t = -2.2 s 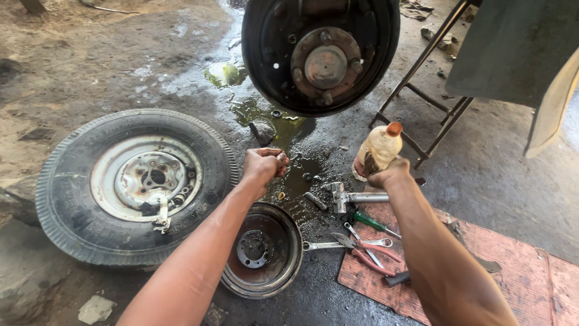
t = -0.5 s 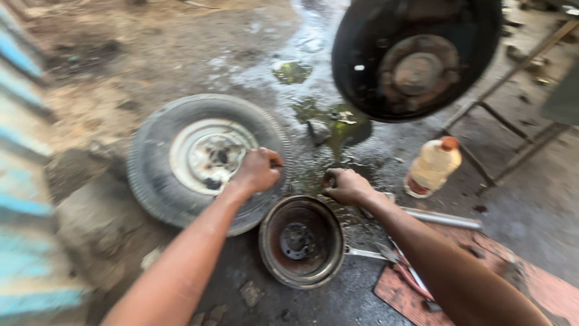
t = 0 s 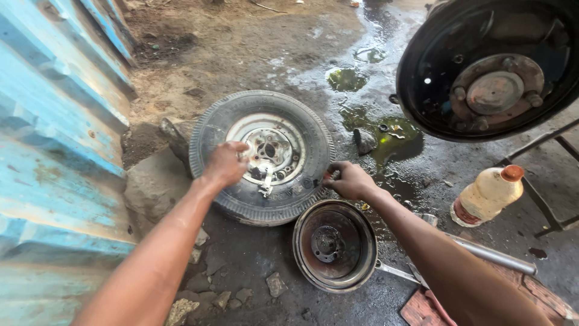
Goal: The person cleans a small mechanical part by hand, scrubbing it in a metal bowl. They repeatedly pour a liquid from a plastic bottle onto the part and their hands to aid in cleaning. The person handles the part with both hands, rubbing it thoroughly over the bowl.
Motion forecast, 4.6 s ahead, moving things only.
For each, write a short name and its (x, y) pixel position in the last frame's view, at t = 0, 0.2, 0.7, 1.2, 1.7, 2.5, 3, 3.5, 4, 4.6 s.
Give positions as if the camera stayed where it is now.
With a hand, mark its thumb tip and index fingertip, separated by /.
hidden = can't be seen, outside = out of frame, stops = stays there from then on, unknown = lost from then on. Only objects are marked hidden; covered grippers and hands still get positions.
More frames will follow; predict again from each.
round metal brake drum (bowl): (334, 245) (334, 245) (334, 245) (334, 245) (334, 245) (334, 245) (334, 245) (328, 245) (354, 210) (364, 196)
curved brake shoe: outside outside outside outside outside outside (554, 290) outside stops
small metal part: (291, 162) (287, 162) (363, 163) (408, 199) hidden hidden hidden hidden hidden hidden
left hand: (244, 159)/(247, 150) (300, 154)/(300, 155) (366, 161)/(362, 169) (409, 201)/(402, 205) (435, 227)/(431, 223) (430, 220)/(425, 216) (401, 199)/(396, 196) (332, 213)/(338, 202) (346, 184)/(345, 176) (346, 177)/(346, 166)
right hand: (322, 183)/(326, 179) (320, 164)/(320, 158) (408, 220)/(406, 209) (463, 257)/(455, 245) (522, 282)/(518, 270) outside (507, 264)/(519, 253) (360, 226)/(369, 226) (386, 185)/(388, 183) (415, 199)/(417, 195)

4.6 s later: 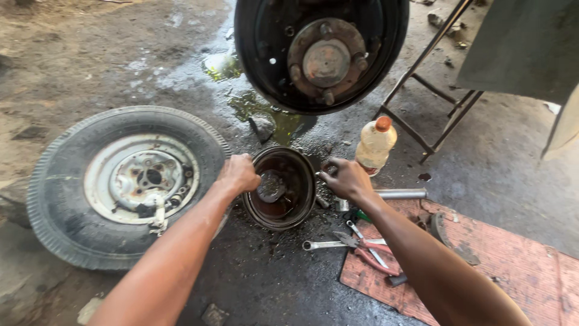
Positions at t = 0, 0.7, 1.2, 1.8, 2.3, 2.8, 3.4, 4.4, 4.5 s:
clear plastic bottle with red label: (375, 147) (377, 149) (363, 158) (356, 148) (351, 153) (351, 163) (350, 162) (339, 158) (333, 159)
orange bottle cap: (383, 123) (385, 126) (310, 180) (297, 176) (284, 172) (301, 166) hidden hidden hidden
left hand: (254, 177)/(251, 165) (245, 190)/(240, 180) (299, 185)/(291, 188) (292, 168)/(299, 183) (285, 173)/(278, 178) (294, 156)/(302, 175) (298, 148)/(299, 155) (271, 240)/(251, 216) (283, 248)/(267, 222)
right hand: (324, 174)/(326, 169) (398, 143)/(364, 148) (364, 163)/(365, 152) (366, 142)/(367, 127) (367, 140)/(362, 134) (373, 148)/(359, 142) (377, 153)/(360, 152) (356, 142)/(360, 143) (349, 142)/(348, 142)

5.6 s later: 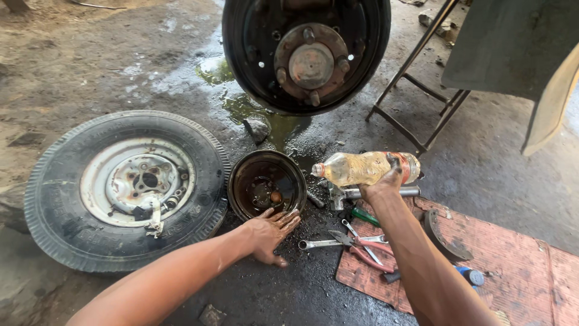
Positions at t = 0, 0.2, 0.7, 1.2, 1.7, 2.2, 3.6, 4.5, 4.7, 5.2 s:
clear plastic bottle with red label: (368, 169) (372, 163) (355, 150) (340, 144) (335, 156) (342, 167) (324, 154) (335, 171) (335, 174) (359, 173)
left hand: (285, 265)/(299, 216) (317, 223)/(308, 189) (280, 182)/(270, 153) (281, 222)/(263, 213) (292, 244)/(282, 213) (302, 240)/(288, 209) (246, 210)/(252, 184) (277, 222)/(271, 209) (288, 224)/(276, 205) (286, 222)/(289, 205)
right hand: (390, 155)/(375, 152) (390, 150)/(383, 150) (374, 142)/(368, 144) (363, 133)/(349, 134) (338, 145)/(348, 150) (351, 152)/(350, 157) (326, 142)/(337, 155) (338, 157)/(347, 166) (333, 161)/(342, 173) (362, 159)/(365, 166)

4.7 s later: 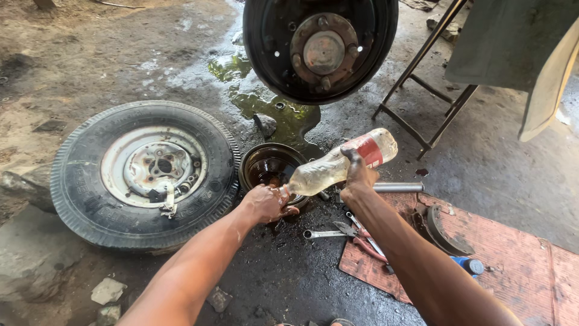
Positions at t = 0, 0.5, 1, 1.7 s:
clear plastic bottle with red label: (344, 164) (366, 164) (367, 142) (335, 151)
left hand: (298, 209)/(286, 192) (295, 209)/(298, 194) (304, 171)/(294, 149) (288, 230)/(271, 212)
right hand: (343, 151)/(350, 164) (370, 150)/(372, 158) (379, 131)/(376, 142) (339, 138)/(343, 152)

